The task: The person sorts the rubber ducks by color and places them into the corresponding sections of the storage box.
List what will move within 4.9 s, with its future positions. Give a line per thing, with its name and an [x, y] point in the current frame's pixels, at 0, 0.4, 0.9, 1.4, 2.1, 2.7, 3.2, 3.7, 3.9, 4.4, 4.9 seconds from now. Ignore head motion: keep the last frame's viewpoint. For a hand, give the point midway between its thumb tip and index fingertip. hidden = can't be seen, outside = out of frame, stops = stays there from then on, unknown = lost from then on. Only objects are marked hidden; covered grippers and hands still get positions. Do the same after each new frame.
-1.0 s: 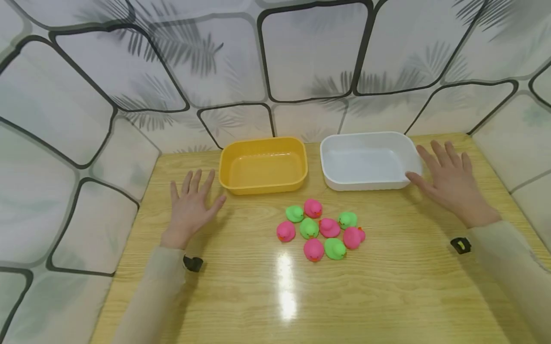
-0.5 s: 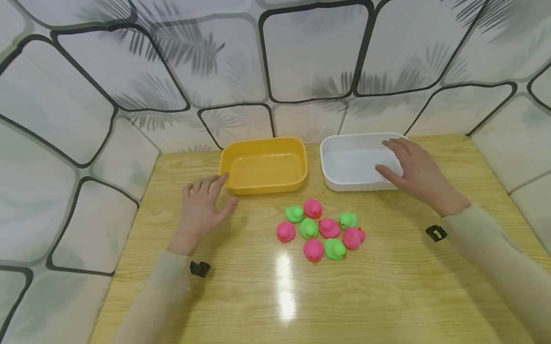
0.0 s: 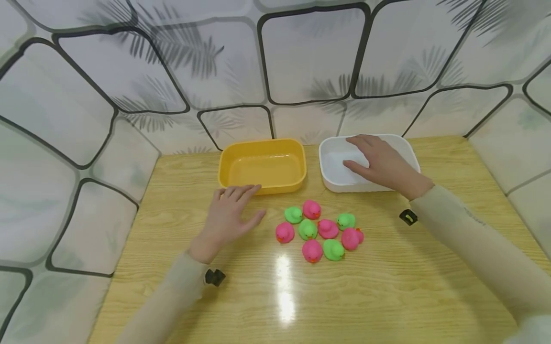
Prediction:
pink rubber duck: [351, 239] [351, 239] [351, 239] [351, 239] [356, 239] [358, 240] [343, 229] [317, 211] [304, 200] [281, 179] [264, 163]
left hand: [263, 198] [289, 207] [329, 227] [350, 235] [354, 240] [358, 239] [345, 230] [319, 213] [306, 201] [282, 180] [267, 164]
right hand: [347, 153] [326, 153] [311, 156] [302, 159] unknown

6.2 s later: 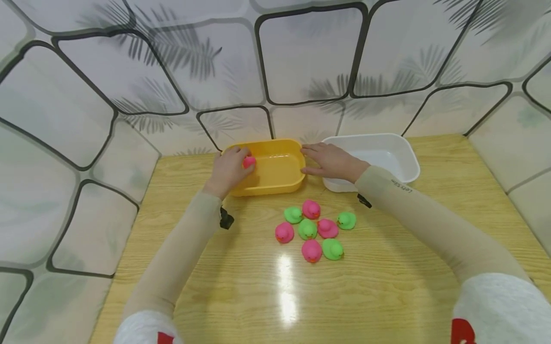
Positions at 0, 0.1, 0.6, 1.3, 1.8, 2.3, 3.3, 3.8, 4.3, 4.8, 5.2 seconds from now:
pink rubber duck: [284, 232] [284, 232] [284, 232] [284, 232] [285, 232] [284, 232] [274, 228] [266, 212] [265, 197] [267, 182] [270, 170]
left hand: [252, 161] [252, 162] [261, 177] [284, 221] [288, 234] [286, 233] [276, 229] [268, 213] [267, 198] [268, 181] [272, 170]

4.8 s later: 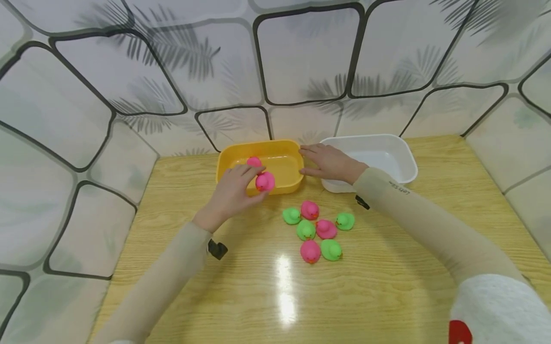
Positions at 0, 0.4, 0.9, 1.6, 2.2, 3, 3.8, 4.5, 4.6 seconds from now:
pink rubber duck: [265, 182] [268, 170] [267, 156] [267, 168] stops
left hand: [266, 181] [270, 170] [269, 157] [269, 156] [272, 165] [293, 205] [310, 255] [311, 262] [310, 263]

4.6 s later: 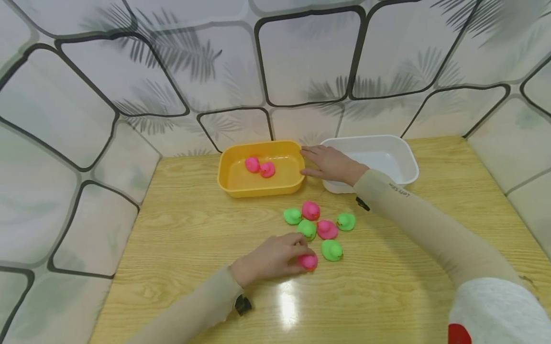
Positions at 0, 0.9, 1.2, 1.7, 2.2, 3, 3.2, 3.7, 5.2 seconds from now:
pink rubber duck: [308, 261] [297, 265] [292, 266] [285, 262] [276, 245] [259, 209] [256, 199] [245, 178] [252, 178]
left hand: [311, 263] [300, 266] [296, 267] [289, 264] [277, 246] [260, 211] [257, 200] [247, 179] [252, 178]

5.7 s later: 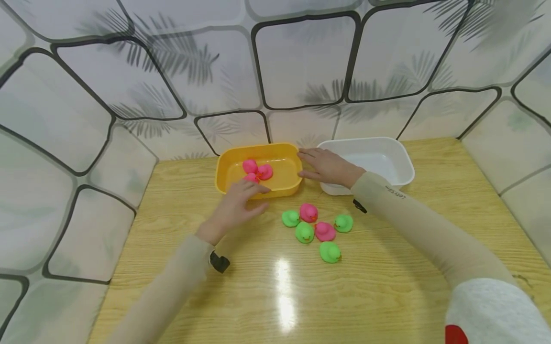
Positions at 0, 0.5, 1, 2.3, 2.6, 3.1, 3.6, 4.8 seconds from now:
pink rubber duck: [325, 231] [325, 231] [325, 231] [324, 225] [316, 217] [295, 200] [277, 178] hidden
left hand: [270, 200] [298, 220] [321, 229] [322, 222] [312, 213] [291, 198] [273, 176] [283, 194]

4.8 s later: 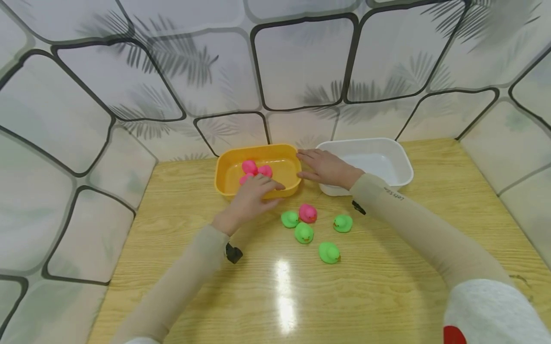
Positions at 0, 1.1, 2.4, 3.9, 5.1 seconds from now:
pink rubber duck: [307, 213] [309, 213] [308, 202] [276, 179] [276, 179]
left hand: [283, 195] [311, 213] [311, 201] [280, 156] [285, 166]

